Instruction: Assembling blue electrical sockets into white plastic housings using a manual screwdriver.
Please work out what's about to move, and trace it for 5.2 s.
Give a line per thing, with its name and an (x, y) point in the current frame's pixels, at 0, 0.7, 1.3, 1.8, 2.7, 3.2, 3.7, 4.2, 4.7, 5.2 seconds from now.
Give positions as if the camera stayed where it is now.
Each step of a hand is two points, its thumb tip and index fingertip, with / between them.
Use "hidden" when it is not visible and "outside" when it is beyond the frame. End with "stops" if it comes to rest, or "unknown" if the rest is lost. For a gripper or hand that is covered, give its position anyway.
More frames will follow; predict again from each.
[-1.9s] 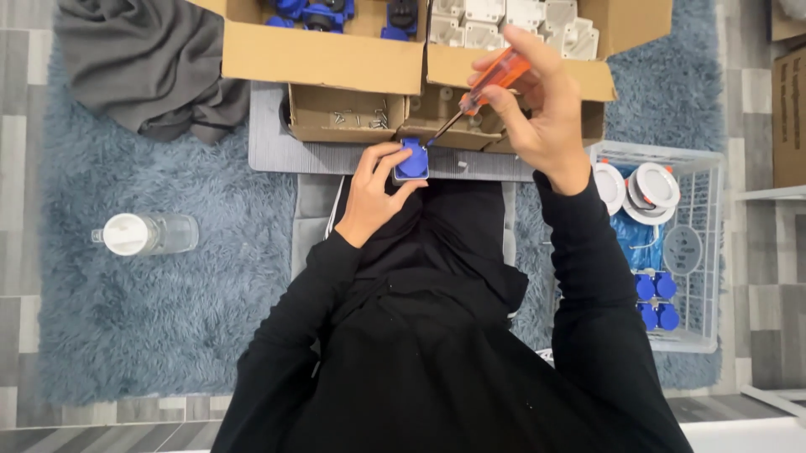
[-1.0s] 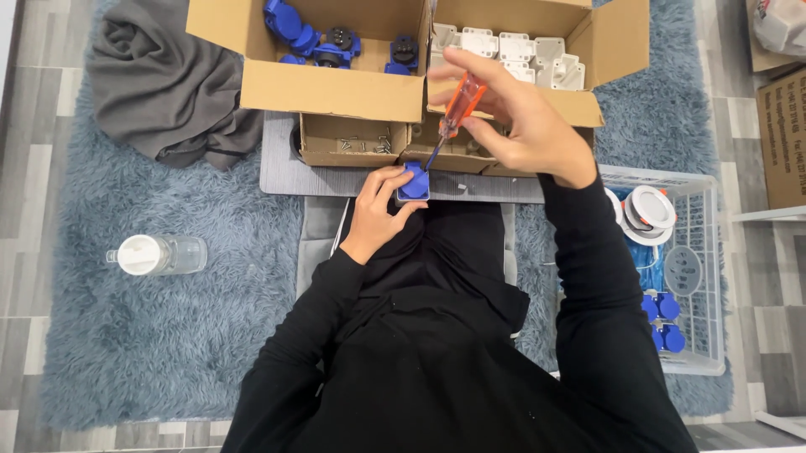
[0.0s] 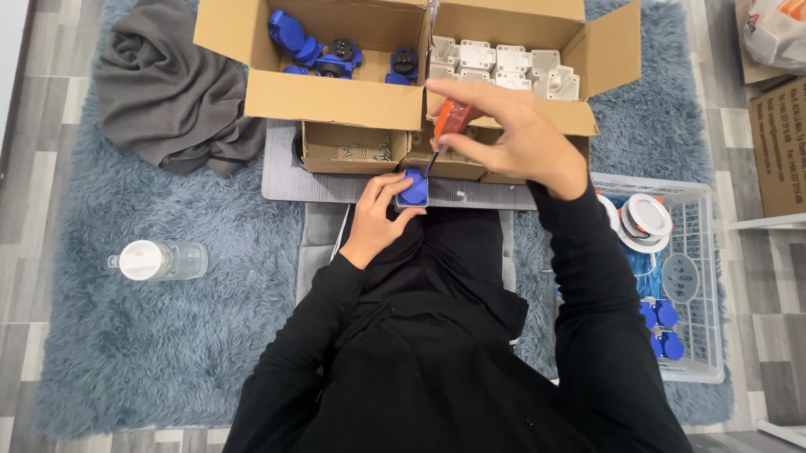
orange-handled screwdriver: (447, 127) (443, 127) (445, 126) (453, 126) (450, 132) (454, 138) (480, 138) (403, 150) (419, 149) (483, 170)
blue socket in white housing: (412, 189) (412, 189) (411, 189) (414, 189) (414, 189) (414, 190) (412, 190) (416, 193) (419, 189) (428, 187)
left hand: (422, 208)/(409, 182) (422, 210)/(409, 182) (422, 209)/(408, 181) (423, 209)/(409, 180) (423, 209)/(409, 180) (427, 209)/(410, 182) (423, 208)/(410, 180) (412, 210)/(422, 182) (407, 208)/(423, 180) (368, 161)/(357, 136)
right hand: (444, 144)/(430, 86) (450, 147)/(429, 77) (456, 139)/(427, 77) (423, 121)/(438, 80) (426, 135)/(438, 93) (428, 134)/(445, 94) (476, 138)/(513, 92) (399, 149)/(398, 127) (412, 154)/(418, 129) (499, 175)/(533, 154)

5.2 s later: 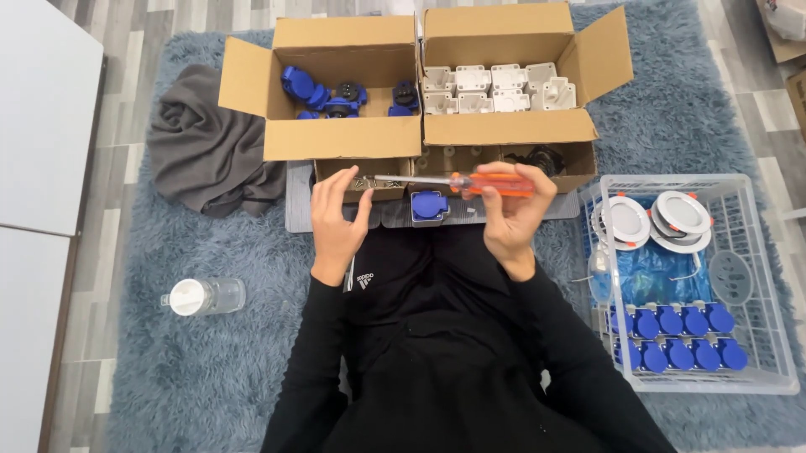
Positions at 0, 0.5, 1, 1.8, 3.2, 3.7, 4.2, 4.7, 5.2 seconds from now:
orange-handled screwdriver: (471, 184) (479, 187) (481, 179) (496, 190) (451, 226) (393, 221) (357, 183) (382, 168) (396, 158)
small metal screw: hidden (370, 182) (376, 173) (386, 194) hidden hidden (403, 203) hidden hidden
left hand: (371, 188)/(357, 167) (370, 184)/(370, 175) (366, 173)/(373, 167) (378, 194)/(387, 190) (447, 254)/(440, 211) (405, 227)/(383, 192) (376, 188)/(327, 157) (396, 173)/(359, 137) (408, 149)/(400, 122)
right hand: (487, 187)/(516, 164) (497, 186)/(527, 165) (508, 180)/(537, 160) (519, 190)/(552, 167) (444, 229)/(464, 181) (450, 209)/(455, 183) (408, 227)/(424, 207) (413, 225)/(428, 218) (412, 224)/(427, 217)

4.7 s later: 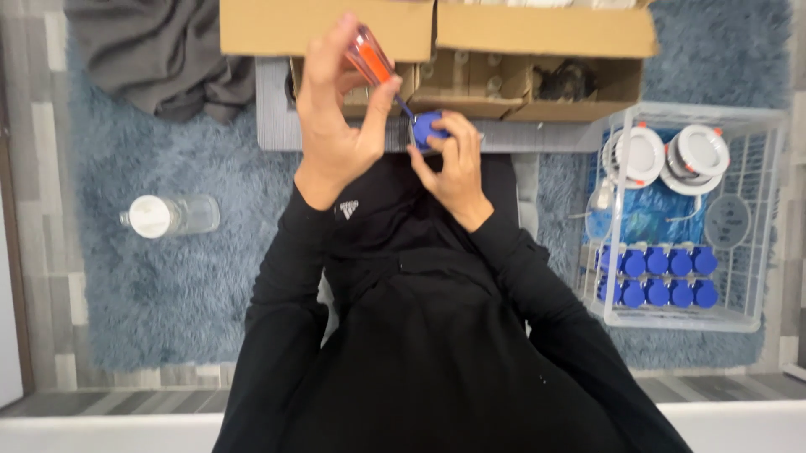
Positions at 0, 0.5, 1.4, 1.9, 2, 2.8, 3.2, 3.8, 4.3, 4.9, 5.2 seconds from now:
orange-handled screwdriver: (380, 73) (402, 60) (409, 64) (410, 63) (410, 64) (419, 73) stops
left hand: (398, 81)/(349, 23) (419, 47)/(411, 2) (418, 56)/(427, 2) (426, 63)/(428, 6) (439, 71)/(426, 10) (420, 63)/(445, 11) (427, 65)/(444, 11) (418, 61)/(442, 12) (423, 68)/(449, 17) (442, 73)/(439, 13) (421, 67)/(441, 11)

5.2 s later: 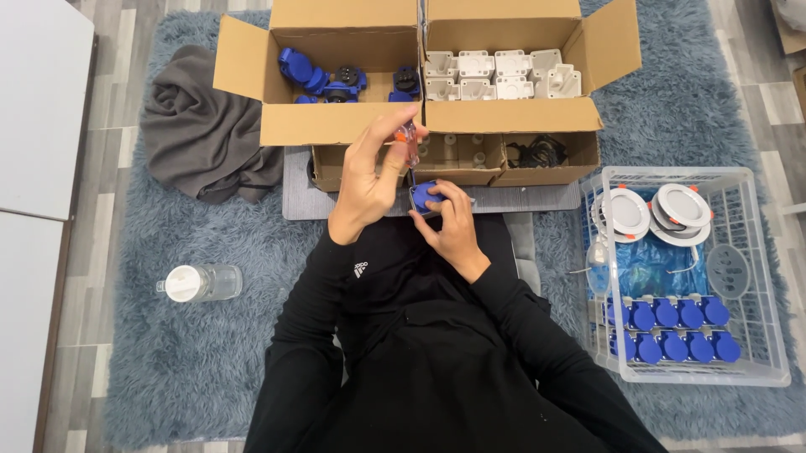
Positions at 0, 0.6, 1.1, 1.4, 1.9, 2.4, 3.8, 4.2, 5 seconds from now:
orange-handled screwdriver: (409, 148) (409, 148) (413, 149) (402, 143) (336, 139) (357, 146) (317, 178) (318, 179) (335, 190)
small metal screw: hidden hidden hidden hidden hidden hidden (420, 187) (422, 191) (426, 215)
left hand: (407, 145)/(418, 108) (425, 155)/(416, 108) (426, 157)/(418, 104) (414, 153)/(398, 99) (350, 141)/(300, 107) (370, 150)/(333, 117) (325, 173)/(239, 153) (322, 174)/(235, 154) (348, 191)/(260, 154)
right hand: (410, 210)/(428, 204) (410, 210)/(428, 204) (410, 210)/(428, 205) (410, 210)/(428, 206) (410, 211)/(427, 205) (410, 211)/(428, 205) (425, 194)/(421, 178) (427, 196)/(429, 188) (413, 229)/(420, 197)

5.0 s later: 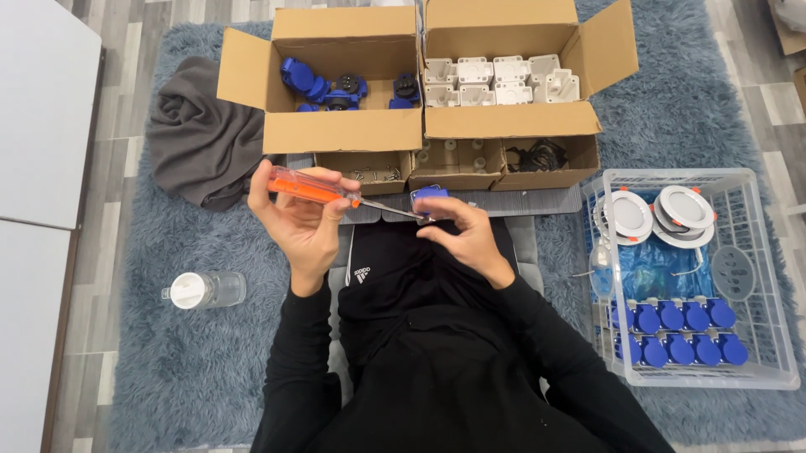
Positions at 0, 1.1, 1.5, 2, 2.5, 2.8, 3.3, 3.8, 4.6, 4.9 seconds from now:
orange-handled screwdriver: (335, 195) (375, 169) (401, 180) (397, 171) (398, 174) (403, 178) stops
left hand: (348, 196)/(261, 161) (392, 177)/(349, 134) (420, 190)/(403, 149) (409, 178)/(404, 139) (412, 181)/(403, 136) (391, 173)/(407, 141) (394, 177)/(409, 141) (397, 176)/(411, 142) (401, 175)/(411, 142) (423, 185)/(412, 145)
right hand: (414, 233)/(421, 201) (424, 211)/(428, 196) (423, 214)/(429, 200) stops

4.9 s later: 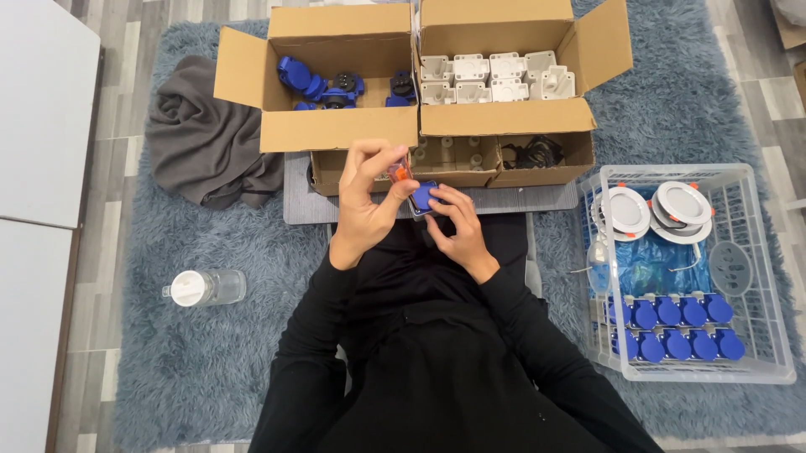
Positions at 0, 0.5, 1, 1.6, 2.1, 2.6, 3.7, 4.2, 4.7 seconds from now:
left hand: (419, 183)/(407, 144) (414, 178)/(405, 141) (409, 177)/(401, 138) (392, 168)/(400, 135) (396, 171)/(401, 134) (403, 177)/(405, 141) (392, 173)/(399, 139) (405, 178)/(404, 141) (422, 182)/(409, 144)

